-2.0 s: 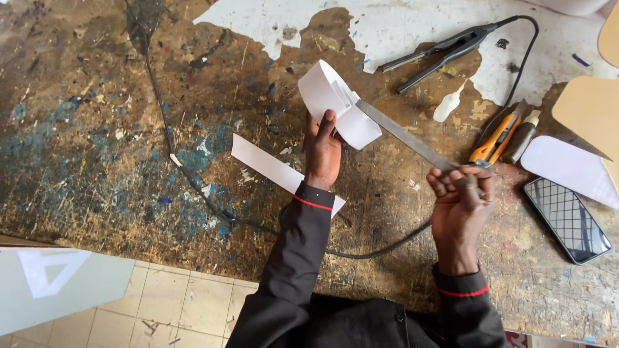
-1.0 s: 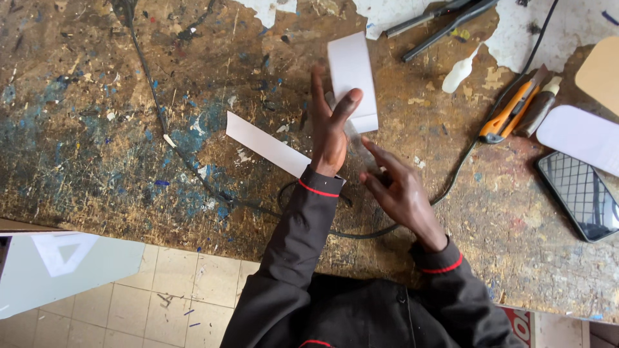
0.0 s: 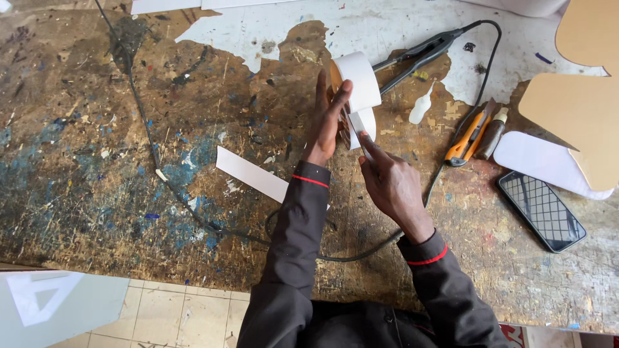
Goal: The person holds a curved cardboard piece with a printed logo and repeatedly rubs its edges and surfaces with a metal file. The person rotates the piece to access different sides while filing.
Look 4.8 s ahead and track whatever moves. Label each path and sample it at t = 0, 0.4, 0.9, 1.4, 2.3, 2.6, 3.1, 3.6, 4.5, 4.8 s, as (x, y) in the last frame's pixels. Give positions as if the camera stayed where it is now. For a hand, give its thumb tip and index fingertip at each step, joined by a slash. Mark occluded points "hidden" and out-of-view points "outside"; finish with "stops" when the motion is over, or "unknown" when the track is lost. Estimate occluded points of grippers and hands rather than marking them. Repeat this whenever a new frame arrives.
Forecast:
S-shaped cardboard piece with logo: (356, 97) (357, 96) (359, 97) (362, 97) (370, 98) (365, 100) (364, 103) (362, 103) (346, 96) (362, 99)
flat metal file: (360, 130) (360, 130) (367, 130) (364, 133) (377, 131) (364, 134) (367, 135) (385, 132) (370, 135) (375, 130)
left hand: (349, 85)/(321, 71) (356, 77)/(327, 69) (354, 86)/(330, 73) (356, 85)/(333, 69) (370, 88)/(335, 73) (361, 87)/(321, 75) (367, 88)/(328, 79) (366, 81)/(328, 76) (316, 80)/(326, 73) (348, 83)/(331, 81)
right hand: (363, 161)/(360, 134) (367, 168)/(360, 143) (375, 171)/(374, 139) (375, 179)/(374, 144) (384, 170)/(383, 138) (377, 182)/(372, 150) (377, 178)/(368, 150) (388, 165)/(384, 140) (385, 182)/(380, 148) (380, 164)/(382, 130)

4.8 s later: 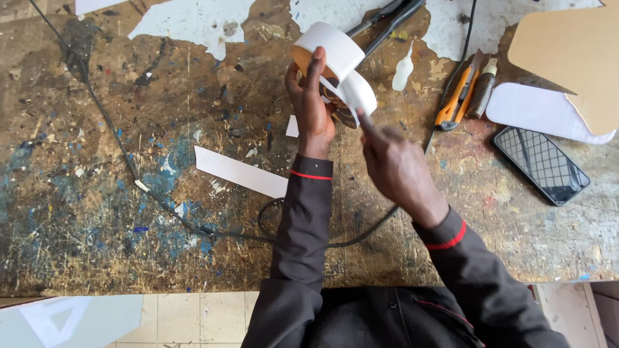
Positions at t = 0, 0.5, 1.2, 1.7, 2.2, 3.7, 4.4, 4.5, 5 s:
S-shaped cardboard piece with logo: (337, 72) (346, 71) (351, 72) (349, 73) (354, 73) (382, 68) (376, 65) (368, 65) (336, 62)
flat metal file: (355, 104) (367, 107) (362, 109) (353, 113) (359, 110) (457, 52) (423, 62) (425, 63) (361, 107)
left hand: (317, 57)/(301, 57) (352, 46)/(303, 57) (343, 59)/(311, 50) (343, 61)/(313, 51) (355, 54)/(309, 54) (374, 67)/(343, 42) (369, 65)/(335, 46) (354, 63)/(328, 47) (324, 60)/(295, 46)
right hand: (365, 140)/(362, 104) (376, 146)/(365, 117) (375, 149)/(366, 115) (369, 163)/(362, 127) (373, 157)/(361, 136) (402, 108)/(408, 85) (381, 118)/(370, 99) (389, 121)/(385, 100) (368, 153)/(371, 114)

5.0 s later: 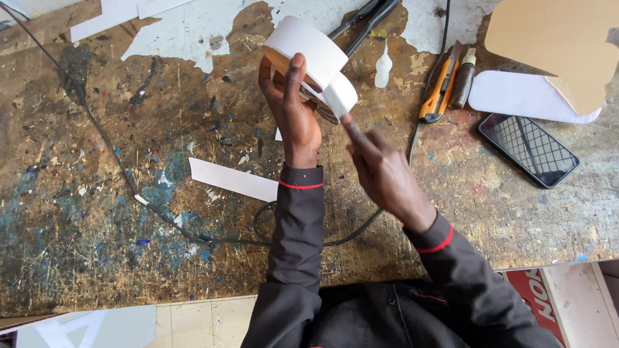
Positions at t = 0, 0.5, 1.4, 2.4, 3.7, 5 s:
S-shaped cardboard piece with logo: (311, 66) (327, 75) (335, 101) (331, 108) (341, 100) (348, 99)
flat metal file: (339, 106) (360, 105) (390, 70) (354, 76) (359, 54) (329, 81)
left hand: (297, 64)/(272, 54) (326, 65)/(284, 49) (371, 134)/(358, 83) (340, 119)/(323, 88) (347, 119)/(319, 83) (356, 99)/(343, 65)
right hand: (350, 151)/(348, 113) (366, 144)/(358, 114) (390, 115)/(400, 83) (362, 122)/(357, 89) (364, 112)/(362, 72) (349, 132)/(345, 96)

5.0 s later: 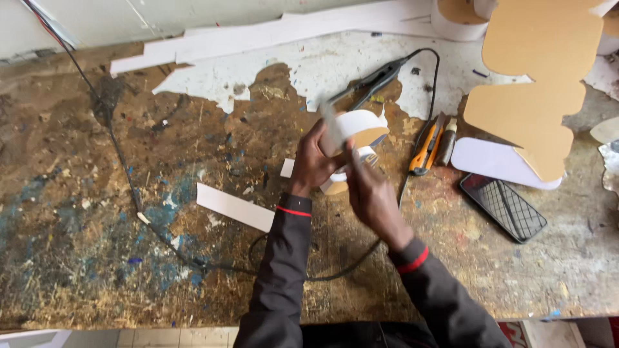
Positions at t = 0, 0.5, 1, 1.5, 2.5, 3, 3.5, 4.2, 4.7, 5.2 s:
S-shaped cardboard piece with logo: (350, 147) (350, 137) (351, 143) (346, 144) (358, 137) (349, 143) (347, 140) (350, 148) (355, 142) (349, 147)
flat metal file: (336, 130) (362, 119) (371, 99) (357, 112) (354, 138) (388, 121) (337, 170) (343, 148) (343, 141) (361, 109)
left hand: (356, 148)/(347, 120) (356, 159)/(339, 117) (358, 161)/(340, 123) (351, 161)/(331, 121) (356, 159)/(339, 121) (351, 159)/(328, 124) (351, 157)/(327, 123) (347, 165)/(329, 107) (344, 159)/(332, 119) (351, 165)/(335, 128)
right hand: (349, 174)/(347, 144) (371, 180)/(376, 142) (374, 147)/(377, 115) (356, 165)/(360, 136) (373, 192)/(367, 160) (398, 167)/(396, 135) (353, 211)/(345, 181) (358, 202)/(360, 173) (357, 192)/(354, 165) (368, 164)/(368, 133)

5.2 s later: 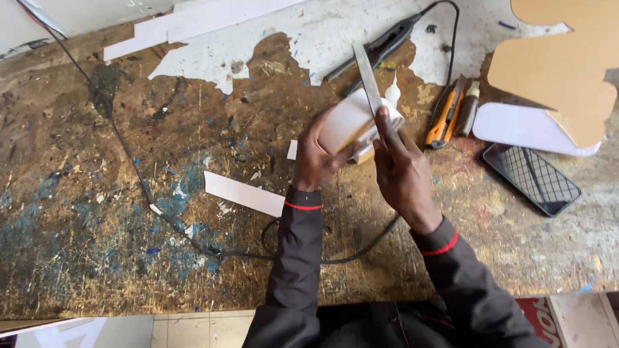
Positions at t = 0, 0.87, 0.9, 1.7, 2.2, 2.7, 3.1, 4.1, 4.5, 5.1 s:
S-shaped cardboard piece with logo: (358, 126) (369, 123) (368, 123) (360, 103) (347, 100) (357, 106) (340, 108) (315, 86) stops
flat metal file: (369, 83) (386, 98) (382, 98) (329, 94) (313, 116) (325, 102) (310, 106) (309, 136) (314, 134) (315, 148)
left hand: (361, 145)/(341, 106) (364, 148)/(342, 101) (362, 149)/(340, 100) (347, 133)/(325, 109) (340, 129)/(314, 108) (336, 132)/(314, 104) (293, 128)/(297, 109) (279, 128)/(270, 105) stops
right hand: (379, 144)/(378, 110) (390, 149)/(389, 119) (388, 151)/(387, 121) (343, 153)/(340, 119) (335, 173)/(326, 143) (344, 147)/(339, 112) (326, 164)/(321, 132) (326, 176)/(317, 148) (325, 175)/(321, 148) (332, 192)/(323, 164)

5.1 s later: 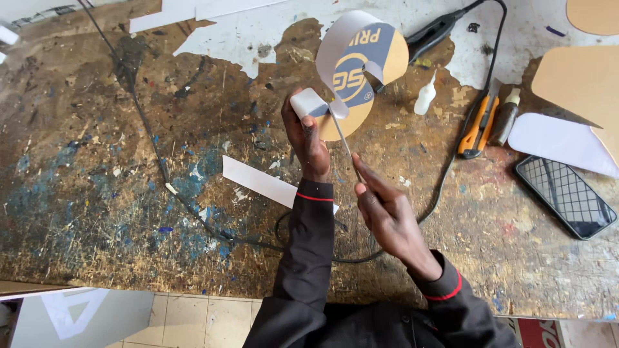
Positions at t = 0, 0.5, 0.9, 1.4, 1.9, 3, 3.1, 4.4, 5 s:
S-shaped cardboard piece with logo: (348, 79) (347, 80) (351, 87) (348, 106) (356, 101) (336, 89) (337, 89) (354, 120) (373, 108)
flat metal file: (344, 143) (342, 143) (345, 137) (350, 138) (350, 134) (332, 131) (333, 121) (353, 151) (392, 139)
left hand: (307, 120)/(296, 92) (309, 117)/(294, 92) (311, 113)/(298, 89) (316, 102)/(310, 97) (323, 109)/(308, 95) (299, 111)/(287, 103) (301, 111)/(289, 104) (342, 102)/(321, 90) (356, 117)/(336, 86)
right hand: (358, 191)/(351, 160) (349, 193)/(345, 159) (352, 184)/(350, 156) (367, 189)/(358, 157) (362, 182)/(360, 150) (355, 179)/(343, 150) (357, 173)/(344, 145) (383, 197)/(367, 159) (403, 178)/(400, 147)

